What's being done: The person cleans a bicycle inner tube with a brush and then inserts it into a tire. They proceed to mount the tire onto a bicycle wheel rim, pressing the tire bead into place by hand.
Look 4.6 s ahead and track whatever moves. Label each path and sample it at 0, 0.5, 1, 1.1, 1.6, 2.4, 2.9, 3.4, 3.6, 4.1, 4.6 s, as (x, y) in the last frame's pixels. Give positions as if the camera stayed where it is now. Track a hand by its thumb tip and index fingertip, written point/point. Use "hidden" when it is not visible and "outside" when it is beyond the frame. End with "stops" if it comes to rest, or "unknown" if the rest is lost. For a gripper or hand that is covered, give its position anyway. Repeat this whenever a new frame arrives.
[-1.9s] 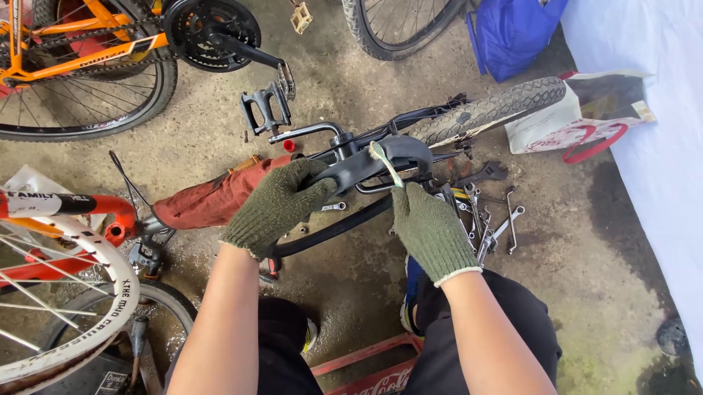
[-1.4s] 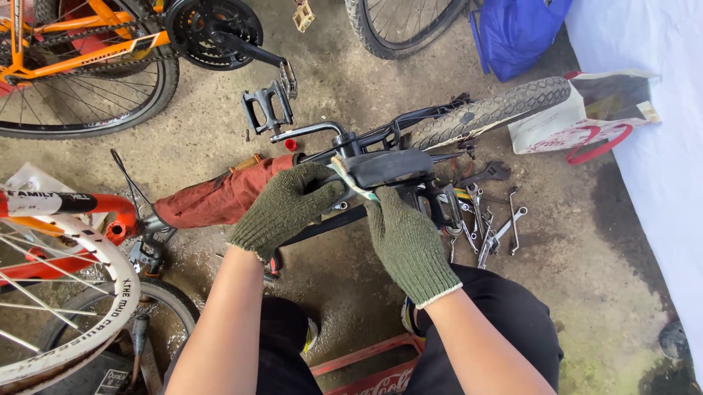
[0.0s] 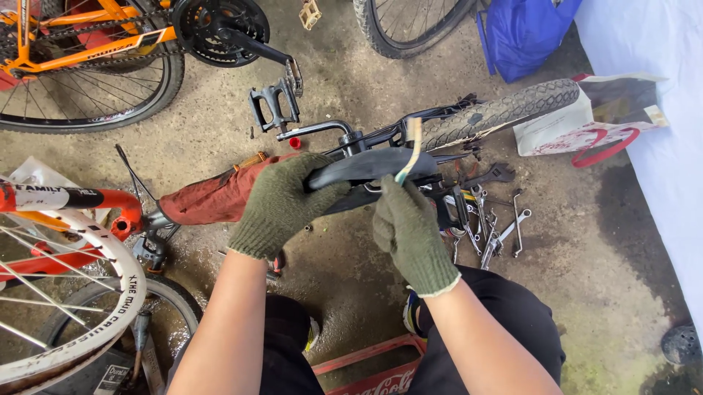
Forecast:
black rubber inner tube: (365, 167) (372, 158) (375, 162) (374, 164) (383, 161) (380, 167) (381, 168) (371, 166) (372, 163) (379, 156) (373, 163)
white and teal toothbrush: (413, 157) (404, 148) (370, 170) (370, 177) (380, 175) (360, 181) (365, 184) (410, 164) (436, 153) (398, 153) (366, 189)
left hand: (338, 194)/(330, 169) (355, 193)/(350, 157) (347, 188)/(346, 159) (343, 190)/(346, 161) (334, 174)/(341, 164) (338, 172)/(337, 172) (330, 181)/(344, 164) (319, 180)/(321, 173) (322, 194)/(326, 174) (361, 194)/(345, 156) (356, 182)/(344, 158)
right hand: (395, 180)/(393, 188) (376, 183)/(377, 171) (374, 199)/(374, 198) (375, 206)/(383, 198) (385, 212)/(388, 208) (362, 213)/(369, 219) (363, 215)/(368, 223) (394, 194)/(381, 189) (406, 180)/(403, 190) (376, 189)/(371, 185) (373, 217)/(384, 200)

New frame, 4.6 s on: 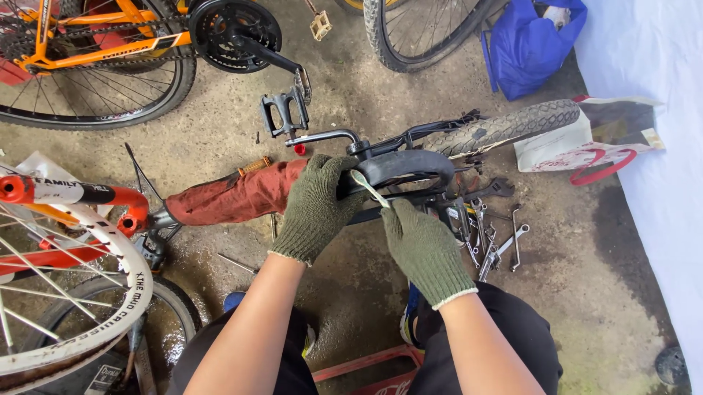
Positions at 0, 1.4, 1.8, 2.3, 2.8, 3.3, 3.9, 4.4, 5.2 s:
white and teal toothbrush: (375, 193) (409, 183) (381, 185) (374, 182) (399, 179) (399, 181) (395, 182) (409, 180) (401, 179)
left hand: (366, 187)/(355, 162) (361, 205)/(353, 162) (355, 200)/(351, 157) (348, 196)/(347, 157) (359, 201)/(354, 162) (340, 183)/(340, 160) (358, 196)/(351, 162) (354, 194)/(349, 160) (362, 199)/(357, 150)
right hand: (381, 221)/(392, 205) (410, 209)/(413, 215) (389, 212)/(388, 228) (381, 215)/(387, 208) (392, 209)/(398, 216) (394, 208)/(399, 216) (387, 214)/(394, 207) (395, 209)/(399, 215) (387, 210)/(393, 214)

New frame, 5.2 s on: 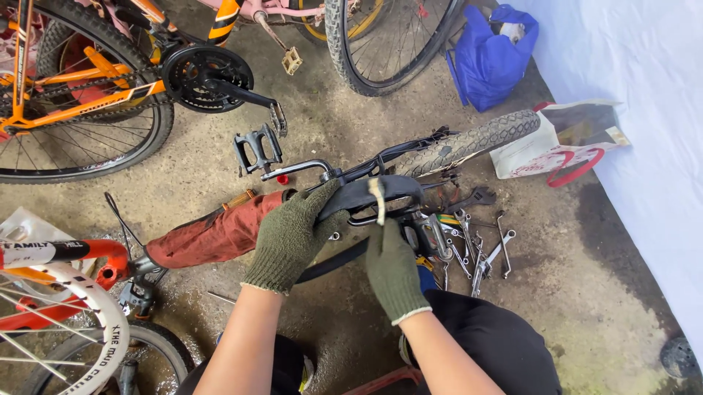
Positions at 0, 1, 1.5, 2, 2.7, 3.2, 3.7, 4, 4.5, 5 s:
black rubber inner tube: (360, 193) (360, 198) (370, 193) (366, 194) (360, 200) (360, 197) (354, 198) (355, 197) (356, 201) (373, 229)
white and teal toothbrush: (380, 203) (372, 216) (368, 217) (393, 200) (373, 212) (405, 205) (378, 202) (349, 218) (353, 221) (416, 193)
left hand: (342, 226)/(334, 180) (343, 225)/(342, 181) (341, 226)/(340, 179) (341, 225)/(336, 178) (340, 230)/(338, 188) (337, 232)/(333, 191) (328, 239)/(328, 192) (330, 235)/(326, 188) (336, 230)/(316, 185) (376, 267)/(366, 199)
right hand: (369, 234)/(375, 238) (360, 244)/(363, 241) (367, 245)/(360, 244) (374, 233)/(376, 233) (364, 243)/(364, 242) (390, 226)/(376, 227) (378, 243)/(380, 231) (358, 241)/(369, 252) (359, 247)/(369, 255) (401, 210)/(404, 240)

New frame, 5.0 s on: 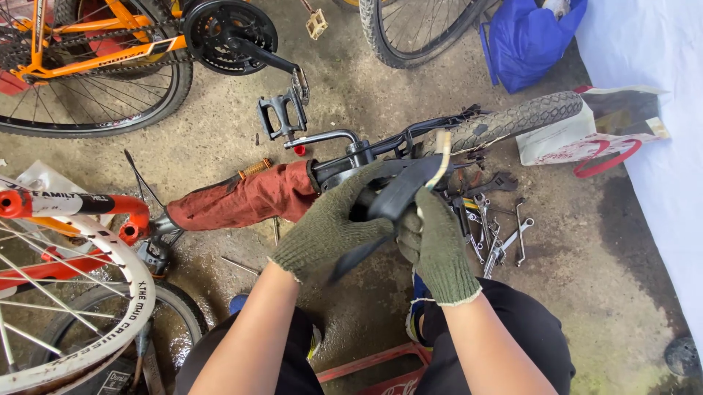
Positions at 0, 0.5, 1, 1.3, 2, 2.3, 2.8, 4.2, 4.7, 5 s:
black rubber inner tube: (393, 202) (413, 220) (411, 229) (403, 227) (423, 226) (418, 226) (379, 182) (364, 166) (368, 169) (378, 164)
white and teal toothbrush: (443, 166) (476, 143) (463, 151) (465, 149) (477, 145) (483, 141) (404, 170) (391, 175) (407, 175) (366, 185)
left hand: (396, 241)/(389, 170) (391, 209)/(410, 182) (383, 252)/(402, 230) (386, 232)/(403, 206) (399, 287)/(425, 218) (401, 276)/(421, 211) (380, 222)/(368, 160) (331, 201)/(327, 159) (328, 209)/(323, 170) (341, 205)/(338, 164)
right hand: (424, 183)/(425, 215) (444, 181)/(438, 183) (440, 191)/(442, 186) (445, 183)/(433, 184) (447, 196)/(434, 182) (444, 187)/(438, 183) (380, 203)/(385, 203) (386, 213)/(387, 221) (397, 223)/(403, 216) (373, 223)/(380, 225)

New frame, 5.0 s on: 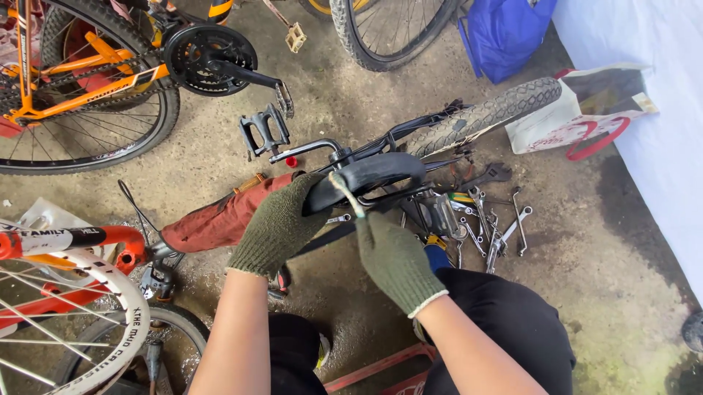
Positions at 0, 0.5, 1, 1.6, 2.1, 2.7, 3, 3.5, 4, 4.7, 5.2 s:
black rubber inner tube: (360, 176) (363, 182) (366, 180) (357, 182) (358, 180) (329, 174) (353, 178) (353, 184) (357, 186) (365, 178) (345, 186)
white and teal toothbrush: (350, 196) (350, 200) (360, 197) (382, 187) (402, 181) (374, 185) (338, 202) (375, 186) (350, 208) (356, 198) (384, 188)
left hand: (327, 218)/(322, 178) (330, 222)/(329, 179) (330, 211)/(327, 174) (326, 207)/(326, 173) (329, 208)/(324, 177) (281, 210)/(280, 178) (320, 221)/(310, 186) (328, 213)/(322, 178) (315, 217)/(315, 186) (340, 216)/(330, 175) (305, 222)/(301, 191)
right hand: (360, 232)/(368, 234) (361, 230)/(367, 224) (371, 232)/(377, 231) (378, 221)/(388, 222) (392, 220)/(394, 225) (379, 216)/(386, 217) (344, 234)/(357, 234) (372, 210)/(381, 233) (357, 232)/(366, 246) (357, 224)/(371, 231) (374, 216)/(385, 235)

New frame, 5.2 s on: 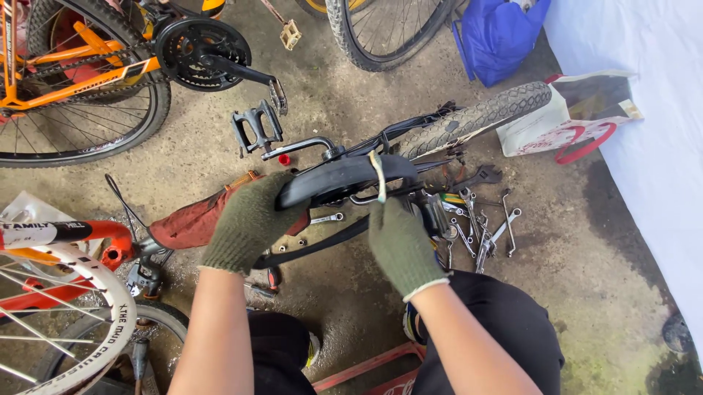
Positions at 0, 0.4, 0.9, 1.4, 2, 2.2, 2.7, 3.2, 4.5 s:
black rubber inner tube: (343, 176) (350, 175) (351, 173) (350, 172) (343, 179) (336, 177) (345, 179) (357, 172) (357, 173)
white and teal toothbrush: (381, 179) (373, 180) (346, 192) (329, 201) (358, 185) (362, 185) (362, 187) (353, 189) (338, 200)
left hand: (302, 212)/(298, 180) (318, 207)/(314, 173) (309, 218)/(299, 187) (306, 210)/(297, 187) (307, 209)/(297, 186) (289, 212)/(284, 194) (310, 211)/(306, 180) (322, 208)/(314, 173) (321, 213)/(311, 179)
right hand: (372, 206)/(381, 225) (372, 212)/(385, 219) (352, 218)/(364, 224) (336, 230)/(349, 238) (359, 213)/(372, 227) (361, 218)/(370, 232) (365, 219)/(379, 227) (357, 217)/(370, 236) (343, 226)/(357, 233)

